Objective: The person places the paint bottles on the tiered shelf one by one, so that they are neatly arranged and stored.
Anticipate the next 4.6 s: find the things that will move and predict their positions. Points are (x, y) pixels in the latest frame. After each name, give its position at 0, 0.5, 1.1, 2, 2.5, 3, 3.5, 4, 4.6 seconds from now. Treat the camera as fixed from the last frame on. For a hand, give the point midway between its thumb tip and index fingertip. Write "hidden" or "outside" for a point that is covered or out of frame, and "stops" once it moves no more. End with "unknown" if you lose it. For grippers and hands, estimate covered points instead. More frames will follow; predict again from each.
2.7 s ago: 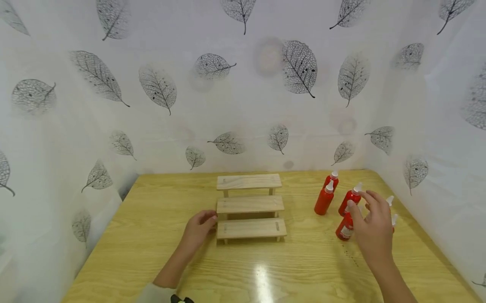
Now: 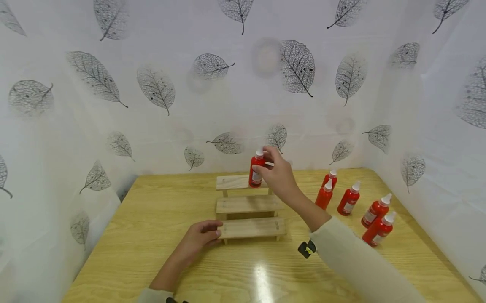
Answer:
red paint bottle with white nozzle: (257, 169) (240, 168) stops
red paint bottle with white nozzle: (378, 231) (378, 231) (378, 231) (378, 231) (378, 231) (383, 230) (381, 230) (372, 218) (328, 190)
right hand: (257, 156) (239, 153) (243, 160) (341, 179) (391, 203) (385, 218) (384, 220) (376, 207) (334, 175)

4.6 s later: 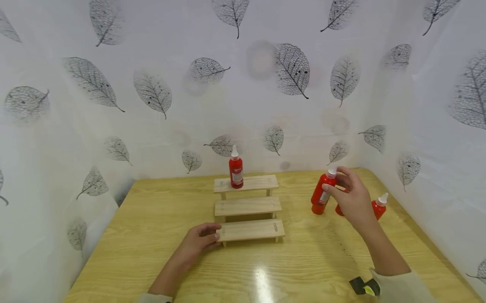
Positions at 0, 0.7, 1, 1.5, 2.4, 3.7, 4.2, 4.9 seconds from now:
red paint bottle with white nozzle: (323, 189) (275, 170) (264, 169) (258, 169) stops
red paint bottle with white nozzle: (318, 207) (318, 207) (318, 207) (318, 207) (318, 207) (321, 200) (314, 198) (274, 196)
right hand: (330, 175) (277, 158) (264, 158) (256, 158) (300, 168) (324, 190) (316, 186) (275, 185)

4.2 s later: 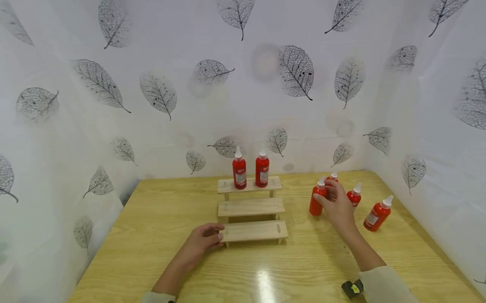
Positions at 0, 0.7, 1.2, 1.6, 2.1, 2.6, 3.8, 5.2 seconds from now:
red paint bottle with white nozzle: (317, 199) (277, 197) (250, 196) (241, 195) stops
red paint bottle with white nozzle: (377, 215) (377, 215) (377, 215) (377, 215) (377, 215) (377, 215) (377, 215) (358, 209)
right hand: (319, 188) (278, 186) (248, 185) (239, 184) (238, 184) (260, 185) (392, 200) (364, 197)

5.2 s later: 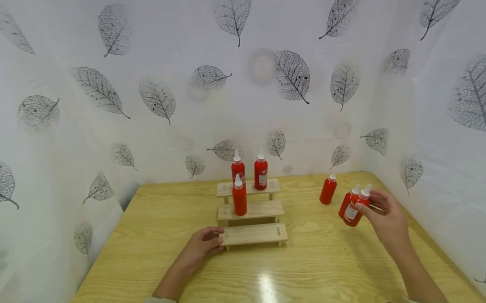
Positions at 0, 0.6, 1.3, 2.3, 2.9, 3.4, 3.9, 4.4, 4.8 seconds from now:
red paint bottle with white nozzle: (356, 210) (310, 201) (267, 198) (263, 195) stops
red paint bottle with white nozzle: (347, 202) (347, 202) (347, 202) (347, 202) (347, 202) (347, 202) (349, 204) (346, 206) (333, 205)
right hand: (362, 198) (314, 190) (269, 186) (273, 186) (335, 186) (364, 193) (354, 194) (351, 194) (339, 193)

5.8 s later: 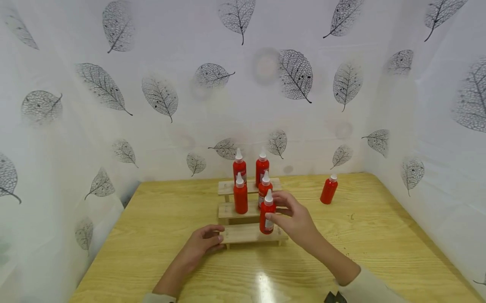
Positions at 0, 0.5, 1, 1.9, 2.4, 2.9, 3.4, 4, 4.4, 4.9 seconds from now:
red paint bottle with white nozzle: (267, 215) (248, 221) (242, 222) stops
red paint bottle with white nozzle: (329, 189) (329, 189) (329, 189) (329, 189) (329, 189) (329, 189) (329, 190) (327, 192) (320, 193) (304, 201)
right hand: (268, 206) (247, 213) (240, 214) (256, 209) (302, 185) (333, 175) (334, 179) (332, 179) (323, 181) (308, 190)

